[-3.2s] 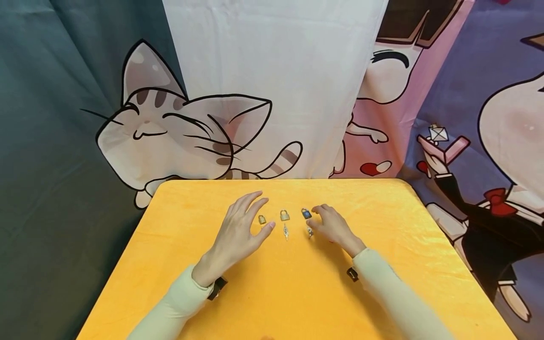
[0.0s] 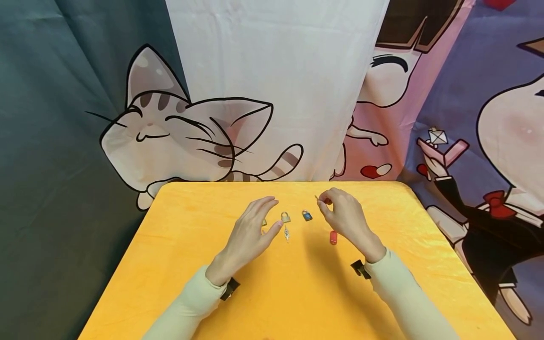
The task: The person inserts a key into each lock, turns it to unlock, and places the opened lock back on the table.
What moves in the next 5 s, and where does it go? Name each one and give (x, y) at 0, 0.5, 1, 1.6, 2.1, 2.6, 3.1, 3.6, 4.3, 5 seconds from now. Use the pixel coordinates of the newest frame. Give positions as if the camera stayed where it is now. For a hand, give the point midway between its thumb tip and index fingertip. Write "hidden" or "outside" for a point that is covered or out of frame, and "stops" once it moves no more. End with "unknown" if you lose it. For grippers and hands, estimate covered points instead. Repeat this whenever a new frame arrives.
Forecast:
small keys on a ring: (318, 199) (318, 201) (312, 209) (306, 215) (304, 217) (304, 221) (302, 220) (310, 219) (327, 216) (331, 217)
left hand: (279, 213) (286, 211) (296, 214) (303, 220) (302, 220) (300, 221) (297, 219) (294, 205) (302, 198) (309, 201)
right hand: (319, 204) (319, 205) (314, 213) (307, 222) (305, 224) (305, 226) (303, 227) (312, 226) (329, 224) (334, 224)

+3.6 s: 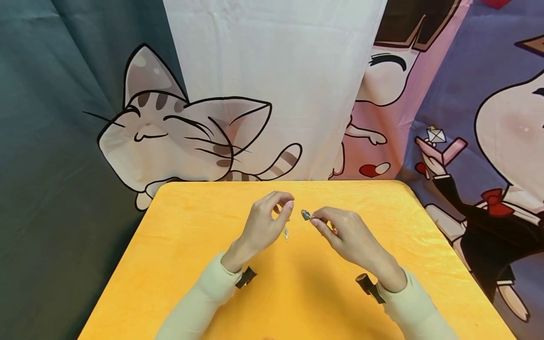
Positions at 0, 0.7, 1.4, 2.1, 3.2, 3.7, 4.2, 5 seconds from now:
small blue padlock: (306, 215) (306, 215) (306, 215) (308, 216) (314, 217) (319, 217) (323, 209) (322, 199)
small keys on a ring: (309, 218) (326, 215) (330, 216) (330, 216) (330, 217) (330, 217) (331, 215) (329, 212)
left hand: (293, 204) (301, 197) (309, 200) (306, 213) (312, 221) (316, 221) (326, 212) (323, 202)
right hand: (311, 225) (328, 223) (333, 223) (333, 224) (334, 225) (334, 226) (335, 225) (333, 219)

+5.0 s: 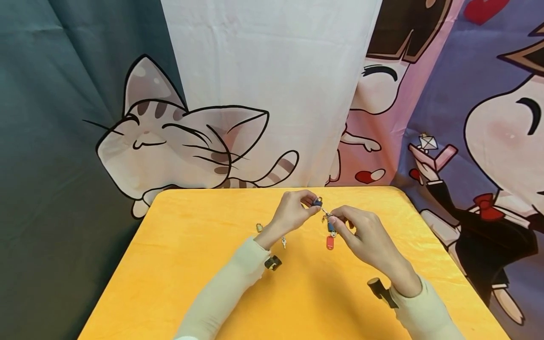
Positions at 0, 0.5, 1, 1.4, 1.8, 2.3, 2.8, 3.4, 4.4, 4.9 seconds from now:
small blue padlock: (318, 202) (306, 197) (294, 196) (287, 195) (285, 198) (286, 201) (290, 206) (290, 207) stops
small keys on a ring: (326, 215) (320, 213) (306, 212) (299, 210) (295, 211) (295, 212) (296, 216) (296, 217) (294, 220) (290, 222)
left hand: (320, 206) (309, 200) (296, 198) (286, 195) (284, 199) (286, 203) (289, 207) (291, 209) stops
right hand: (329, 223) (323, 221) (309, 220) (303, 218) (296, 218) stops

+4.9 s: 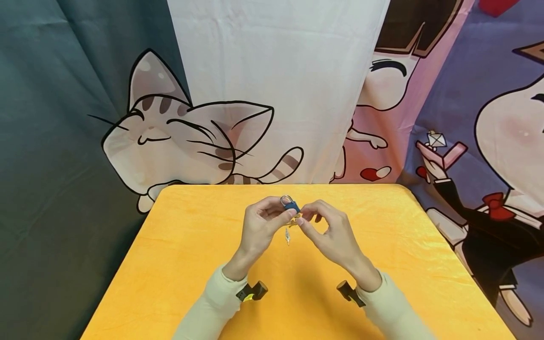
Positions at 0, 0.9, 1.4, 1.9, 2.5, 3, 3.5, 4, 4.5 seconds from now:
small blue padlock: (291, 206) (293, 211) (294, 213) (298, 213) (296, 215) (293, 216) (287, 212) (291, 213) (299, 217)
small keys on a ring: (295, 220) hidden hidden hidden hidden hidden hidden (293, 229) (300, 232)
left hand: (293, 210) (295, 215) (294, 215) (294, 216) (295, 218) (290, 218) (287, 216) (293, 218) (301, 219)
right hand: (298, 219) (297, 214) (299, 216) (305, 213) (310, 217) (310, 214) (312, 214) (310, 217) (312, 231)

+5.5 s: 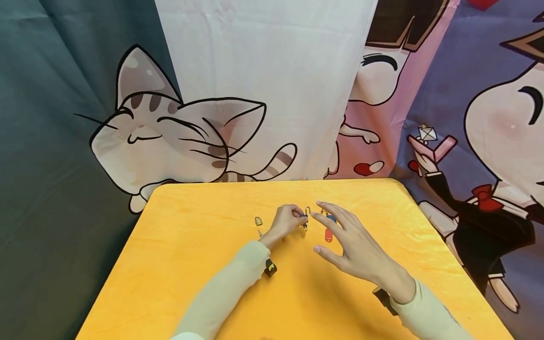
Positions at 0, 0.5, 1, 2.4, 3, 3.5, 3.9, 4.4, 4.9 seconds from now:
left hand: (306, 219) (308, 221) (307, 218) (292, 207) (275, 209) (270, 212) (270, 213) stops
right hand: (312, 233) (317, 232) (317, 233) (315, 223) (305, 215) (294, 206) (287, 216) (283, 228) (281, 234)

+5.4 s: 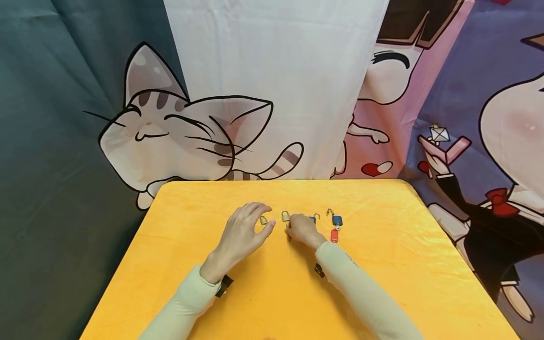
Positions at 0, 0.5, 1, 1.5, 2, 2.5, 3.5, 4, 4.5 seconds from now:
silver keys on a ring: (288, 232) (289, 232) (295, 228) (297, 217) (297, 213) (296, 214) (288, 226) (286, 226) (287, 220)
left hand: (272, 218) (272, 219) (273, 219) (272, 218) (272, 214) (279, 212) (287, 220) stops
right hand: (287, 234) (288, 233) (293, 226) (295, 213) (297, 210) (295, 213) (288, 226) stops

